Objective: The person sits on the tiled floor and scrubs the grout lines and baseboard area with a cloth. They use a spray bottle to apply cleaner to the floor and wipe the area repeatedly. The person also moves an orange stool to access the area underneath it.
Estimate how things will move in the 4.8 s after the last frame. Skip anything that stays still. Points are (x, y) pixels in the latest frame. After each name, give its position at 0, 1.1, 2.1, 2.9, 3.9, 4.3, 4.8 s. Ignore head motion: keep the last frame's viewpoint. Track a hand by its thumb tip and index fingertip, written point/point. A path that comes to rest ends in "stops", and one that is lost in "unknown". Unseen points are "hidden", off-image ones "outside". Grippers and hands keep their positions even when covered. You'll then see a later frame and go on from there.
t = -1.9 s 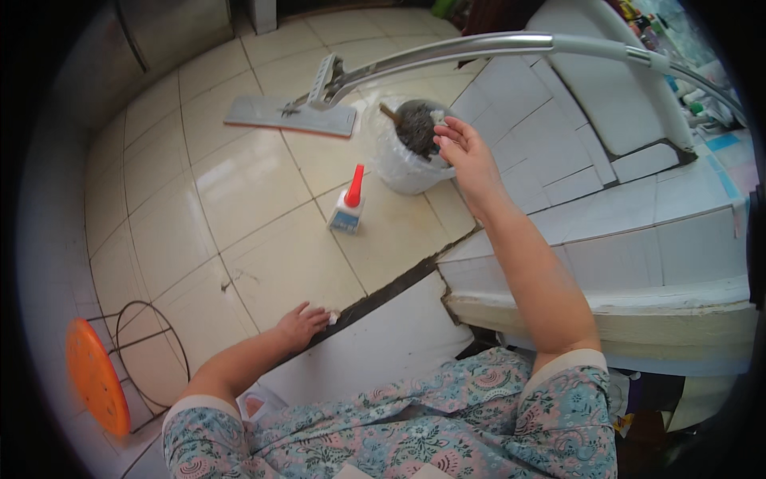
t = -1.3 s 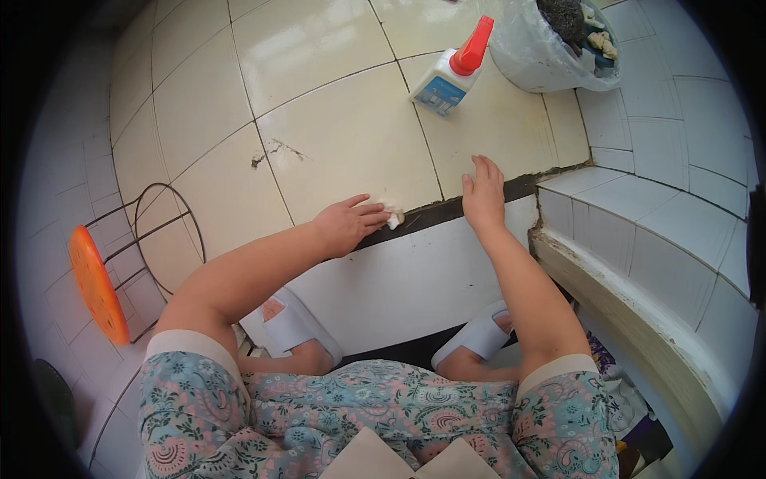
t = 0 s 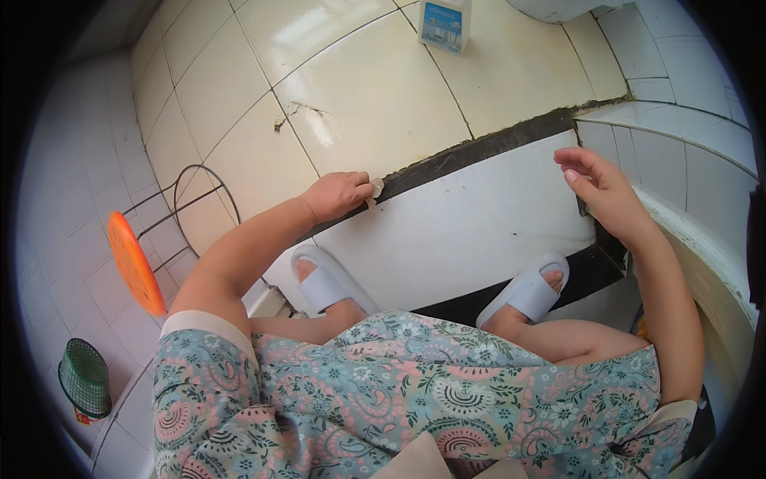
crumpled white cleaning cloth: (375, 190) (451, 183) (527, 219) (498, 226) (455, 152) (456, 152) (414, 164)
left hand: (362, 202)/(367, 198) (437, 192)/(443, 193) (504, 224)/(511, 221) (478, 231)/(487, 229) (443, 161)/(447, 154) (427, 165)/(441, 155) (398, 175)/(407, 167)
right hand: (570, 173)/(560, 159) (572, 158)/(558, 152) (588, 132)/(571, 125) (572, 145)/(558, 137) (591, 143)/(580, 137) (582, 157)/(569, 153) (585, 147)/(574, 144)

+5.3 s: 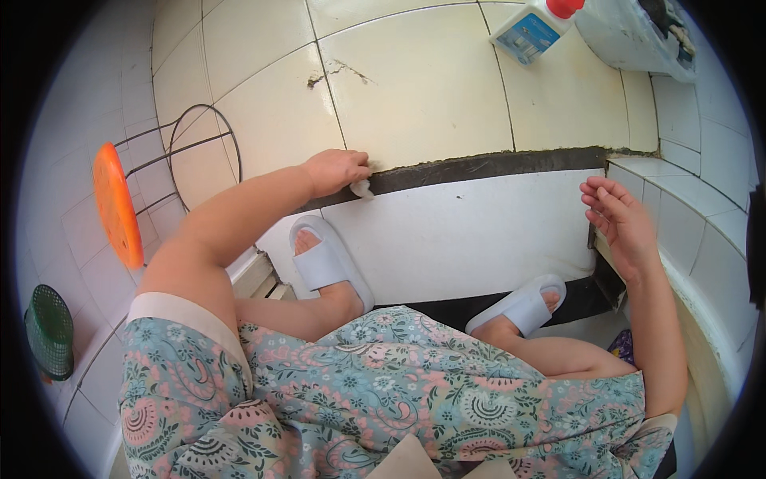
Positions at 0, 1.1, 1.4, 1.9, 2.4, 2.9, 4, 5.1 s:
crumpled white cleaning cloth: (363, 184) (354, 189) (287, 207) (329, 192) (279, 201) (305, 180) (375, 181) (376, 151)
left hand: (353, 177)/(358, 176) (333, 197)/(333, 192) (269, 210)/(268, 205) (304, 197)/(303, 193) (261, 210)/(259, 206) (286, 183)/(285, 177) (352, 182)/(352, 174) (348, 164)/(347, 146)
right hand: (604, 187)/(592, 181) (519, 125)/(511, 123) (468, 148)/(461, 146) (460, 145)/(455, 144) (472, 150)/(466, 148) (466, 156)/(458, 153) (462, 165)/(454, 162) (366, 138)/(370, 130)

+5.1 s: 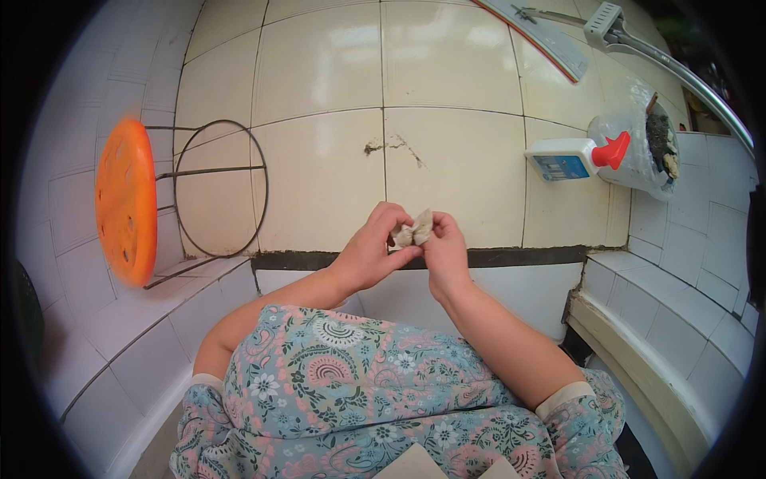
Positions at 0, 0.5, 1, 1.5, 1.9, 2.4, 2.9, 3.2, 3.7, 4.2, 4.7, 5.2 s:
crumpled white cleaning cloth: (414, 230) (390, 226) (390, 226) (390, 226) (390, 226) (390, 226) (390, 226) (390, 226) (390, 226) (387, 224) (312, 145) (316, 148)
white spray bottle with red trigger: (572, 158) (572, 159) (569, 167) (590, 188) (577, 206) (493, 237) (414, 233) (524, 174) (547, 174) stops
orange stool with metal legs: (168, 198) (168, 198) (164, 198) (169, 155) (244, 102) (231, 165) (226, 167) (230, 166) (232, 168) (229, 166) (222, 172) (206, 167)
left hand: (406, 243)/(408, 227) (341, 216)/(331, 197) (213, 149)/(231, 156) (95, 121)/(108, 121) (142, 85)/(149, 90) (137, 125)/(143, 135) (153, 118)/(159, 116) (155, 126)/(169, 113) (163, 129)/(169, 117) (164, 129)/(173, 113) (171, 126)/(181, 110) (157, 142)/(174, 129)
right hand: (422, 223)/(422, 214) (601, 152)/(619, 151) (592, 154)/(612, 145) (622, 172)/(632, 156) (608, 181)/(604, 152) (488, 225)/(480, 198) (412, 225)/(401, 192) (543, 151)/(543, 123) (569, 168)/(583, 151) (393, 239)/(387, 220) (338, 159)/(310, 137) (325, 126)/(312, 125)

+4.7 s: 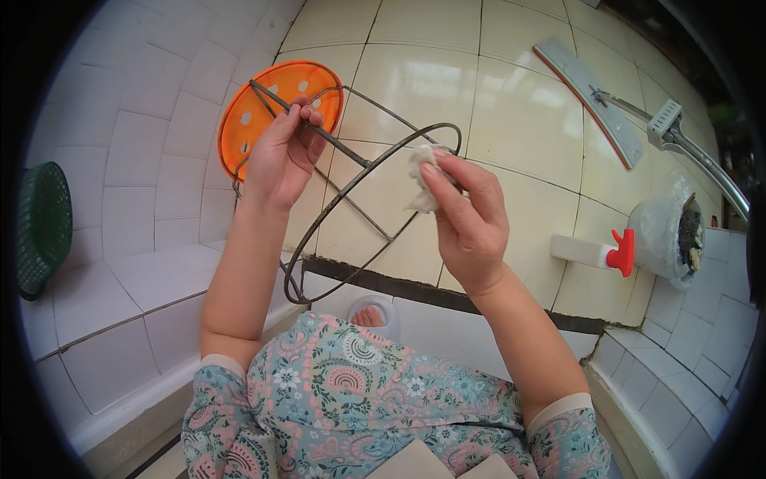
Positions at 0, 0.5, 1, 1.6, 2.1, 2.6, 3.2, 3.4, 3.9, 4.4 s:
crumpled white cleaning cloth: (425, 177) (426, 180) (485, 143) (563, 160) (568, 181) (556, 179) (460, 217) (454, 214) (415, 214) (367, 253)
orange stool with metal legs: (321, 168) (314, 157) (360, 127) (386, 119) (393, 126) (389, 136) (328, 110) (317, 120) (283, 121) (275, 126)
left hand: (290, 108)/(304, 99) (281, 117)/(301, 113) (294, 45)/(315, 45) (295, 27)/(315, 18) (290, 52)/(299, 36) (296, 50)/(301, 34) (219, 33)/(220, 24) (209, 47)/(211, 39) (182, 59)/(186, 46) (183, 59)/(176, 58)
right hand: (436, 195)/(426, 169) (435, 164)/(426, 160) (482, 138)/(484, 128) (560, 162)/(563, 155) (575, 187)/(567, 169) (574, 180)/(557, 161) (485, 198)/(470, 190) (476, 199)/(462, 187) (423, 208)/(411, 212) (371, 251)/(359, 257)

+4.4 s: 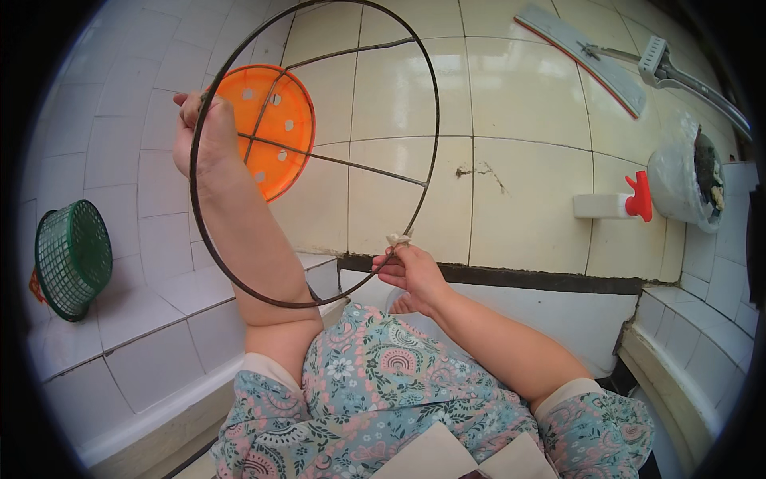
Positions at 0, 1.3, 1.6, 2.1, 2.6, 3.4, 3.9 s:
crumpled white cleaning cloth: (396, 244) (471, 173) (496, 176) (489, 181) (493, 196) (493, 213) (476, 229)
orange stool with metal legs: (285, 144) (267, 138) (260, 146) (266, 178) (269, 191) stops
left hand: (183, 103)/(176, 103) (286, 140)/(308, 150) (288, 181)/(303, 188) (286, 232)/(295, 233) (367, 177)/(352, 152) (428, 207)/(439, 203) (465, 218)/(472, 211)
right hand: (400, 242)/(389, 249) (478, 178)/(453, 176) (504, 187)/(480, 183) (499, 193)/(476, 190) (499, 208)/(479, 207) (510, 233)/(485, 231) (485, 237)/(467, 235)

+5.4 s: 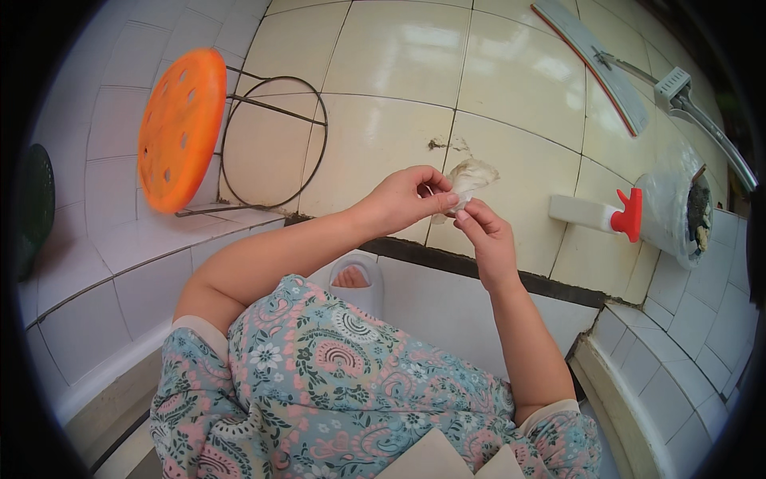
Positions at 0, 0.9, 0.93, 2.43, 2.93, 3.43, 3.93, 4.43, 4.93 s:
crumpled white cleaning cloth: (468, 183) (475, 201) (476, 200) (472, 206) (448, 232) (448, 208) (360, 197) (340, 216) (305, 218)
left hand: (454, 199)/(447, 193) (441, 175)/(435, 163) (446, 178)/(438, 162) (445, 201)/(446, 192) (452, 194)/(456, 195) (440, 192)/(435, 180) (356, 195)/(361, 186) (341, 234)/(346, 224) (314, 240)/(313, 224)
right hand: (461, 213)/(452, 207) (509, 202)/(494, 193) (509, 202)/(492, 191) (511, 200)/(494, 195) (485, 224)/(463, 195) (465, 213)/(475, 204) (429, 249)/(427, 218) (487, 242)/(480, 226) (523, 266)/(518, 250)

